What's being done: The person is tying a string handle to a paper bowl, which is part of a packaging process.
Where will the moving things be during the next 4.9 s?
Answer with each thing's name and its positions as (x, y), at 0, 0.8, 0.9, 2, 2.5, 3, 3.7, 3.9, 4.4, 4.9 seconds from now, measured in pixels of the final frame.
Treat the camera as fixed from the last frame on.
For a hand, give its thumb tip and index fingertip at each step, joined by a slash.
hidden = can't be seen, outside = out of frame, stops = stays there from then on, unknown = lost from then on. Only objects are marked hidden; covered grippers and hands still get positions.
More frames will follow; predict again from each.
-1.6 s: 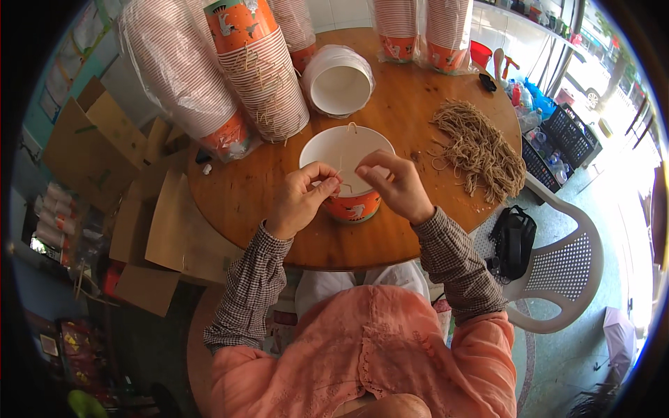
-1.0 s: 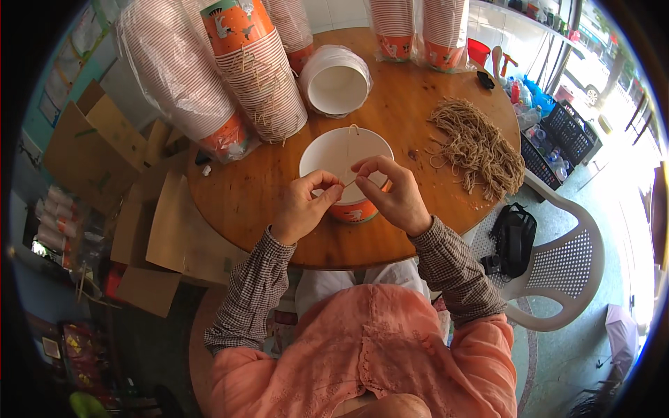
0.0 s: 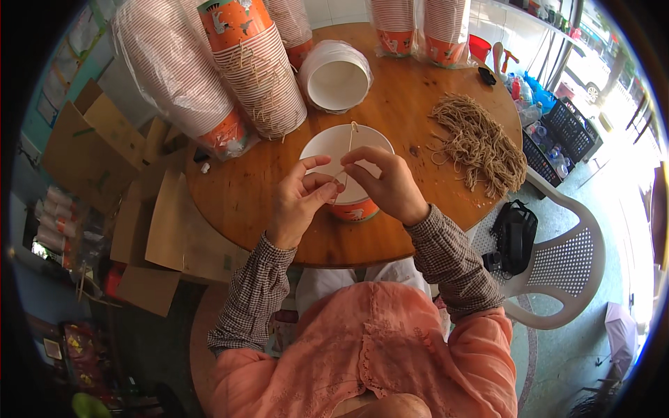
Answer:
piece of twine: (347, 165) (354, 161) (354, 161) (350, 165) (352, 166) (349, 171) (350, 152) (353, 146) (367, 167) (400, 155)
left hand: (335, 184)/(330, 161) (335, 186)/(329, 177) (335, 186)/(330, 177) (326, 181)/(336, 179) (328, 187)/(328, 180) (324, 194)/(324, 190) (345, 190)/(338, 185) (343, 190)/(337, 186) (328, 207)/(324, 208) (322, 195)/(325, 192)
right hand: (350, 175)/(348, 169) (348, 188)/(349, 180) (347, 188)/(348, 180) (344, 194)/(343, 186) (351, 190)/(352, 185) (361, 184)/(363, 178) (347, 180)/(350, 174) (346, 181)/(347, 170) (377, 138)/(380, 125) (402, 184)/(403, 174)

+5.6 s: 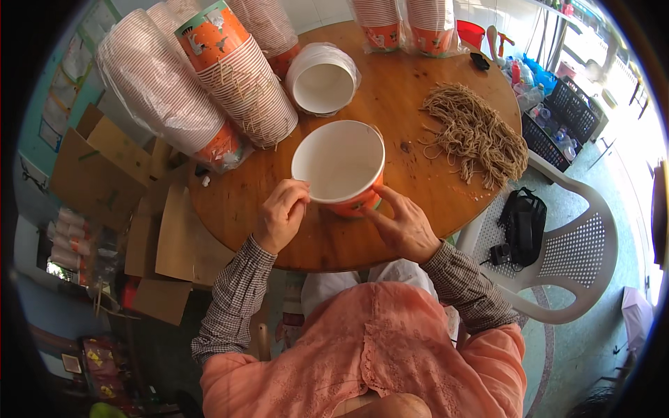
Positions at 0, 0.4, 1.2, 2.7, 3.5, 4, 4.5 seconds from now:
orange paper bowl: (340, 168) (341, 160) (208, 30) (214, 38) stops
orange paper bowl: (323, 87) (323, 87) (323, 87) (323, 87) (329, 90) (331, 116) (307, 119)
piece of twine: (376, 180) (377, 179) (216, 42) hidden hidden hidden hidden
left hand: (303, 197)/(309, 196) (343, 197)/(338, 186) (181, 51)/(186, 53) (309, 117)/(306, 115) (313, 110)/(308, 112) (309, 132)/(302, 122) (313, 142)/(304, 129)
right hand: (385, 225)/(370, 204) (390, 216)/(385, 198) (405, 208)/(403, 201) (370, 96)/(374, 96) (360, 92)/(363, 86) (376, 110)/(377, 106) (432, 141)/(435, 142)

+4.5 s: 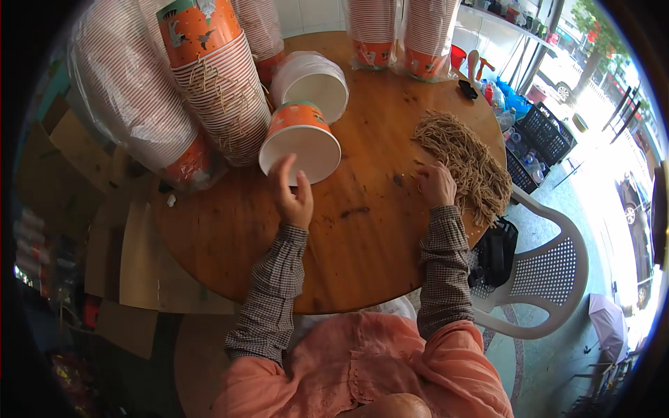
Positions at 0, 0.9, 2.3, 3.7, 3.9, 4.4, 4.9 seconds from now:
orange paper bowl: (300, 144) (300, 144) (300, 144) (300, 144) (300, 144) (300, 144) (315, 142)
piece of twine: hidden (377, 184) (372, 169) (387, 165) (389, 166) (388, 166) (377, 170)
left hand: (302, 171)/(294, 155) (317, 170)/(323, 182) (300, 165)/(305, 167) (324, 174)/(325, 184) (327, 178)/(326, 181) (327, 181)/(324, 178) (336, 179)/(327, 160)
right hand: (422, 173)/(424, 174) (327, 181)/(326, 175) (440, 143)/(436, 135) (334, 181)/(335, 179) (336, 183)/(338, 180) (337, 182)/(340, 182) (377, 137)/(375, 137)

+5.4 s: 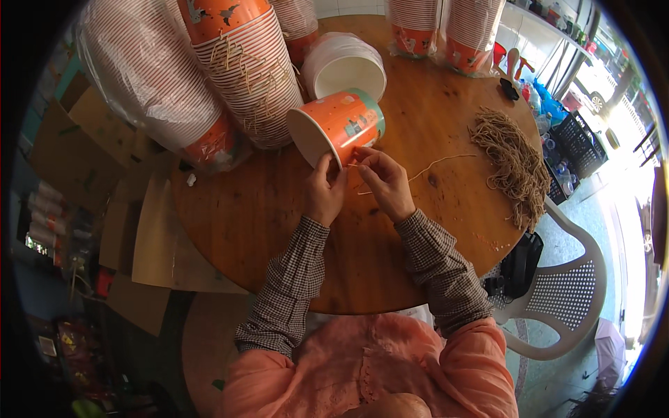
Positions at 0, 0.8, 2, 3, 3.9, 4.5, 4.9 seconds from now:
orange paper bowl: (337, 127) (346, 128) (355, 133) (380, 132) (360, 128) stops
left hand: (344, 167)/(338, 152) (340, 161)/(334, 155) (356, 174)/(356, 160) (355, 177)/(356, 162) (352, 170)/(352, 159) (359, 172)/(357, 159) (355, 170)/(359, 160)
right hand: (361, 168)/(360, 168) (367, 169)/(368, 164) (373, 166)/(372, 162) (359, 183)/(360, 177) (376, 163)/(376, 161) (384, 158)/(382, 155) (381, 160)/(380, 158)

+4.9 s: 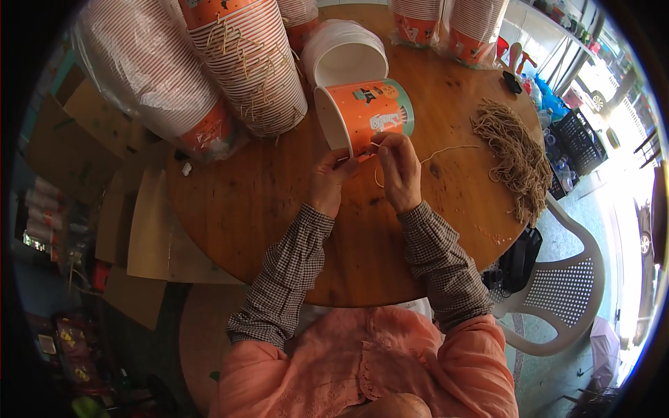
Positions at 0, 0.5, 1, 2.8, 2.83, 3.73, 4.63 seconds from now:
piece of twine: (425, 161) (428, 159) (424, 162) (426, 162) (425, 163) (419, 163) (390, 158)
left hand: (356, 157)/(360, 148) (359, 158)/(362, 146) (356, 155)/(358, 142) (357, 153)/(354, 150) (363, 155)/(361, 152) (345, 143)/(346, 141) (348, 146)/(353, 147)
right hand: (383, 147)/(382, 146) (385, 146)/(383, 144) (377, 154)/(380, 152) (374, 159)/(373, 156) (372, 159)/(372, 155) (366, 168)/(364, 161) (376, 159)/(376, 150)

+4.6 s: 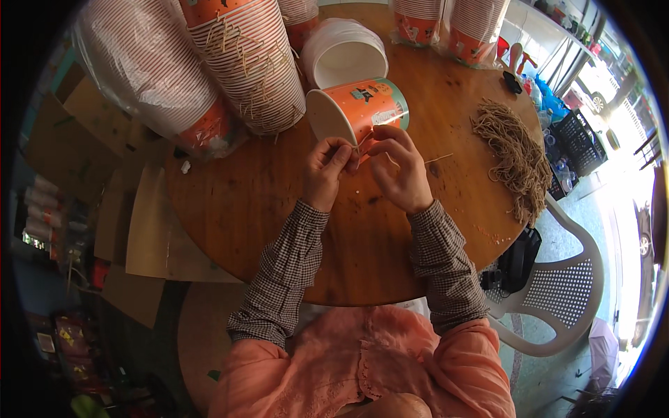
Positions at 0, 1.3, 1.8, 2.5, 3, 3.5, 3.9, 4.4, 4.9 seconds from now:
orange paper bowl: (358, 113) (344, 115) (343, 114) (347, 115) (349, 116) (348, 112) (352, 115) stops
piece of twine: (389, 157) (393, 169) (384, 168) (367, 158) (370, 174) stops
left hand: (346, 145)/(352, 146) (359, 151)/(358, 149) (359, 154)/(358, 150) (355, 150)/(361, 149) (359, 157)/(365, 157) (355, 152)/(360, 147) (354, 151)/(357, 149) (356, 153)/(356, 150) (362, 158)/(364, 152)

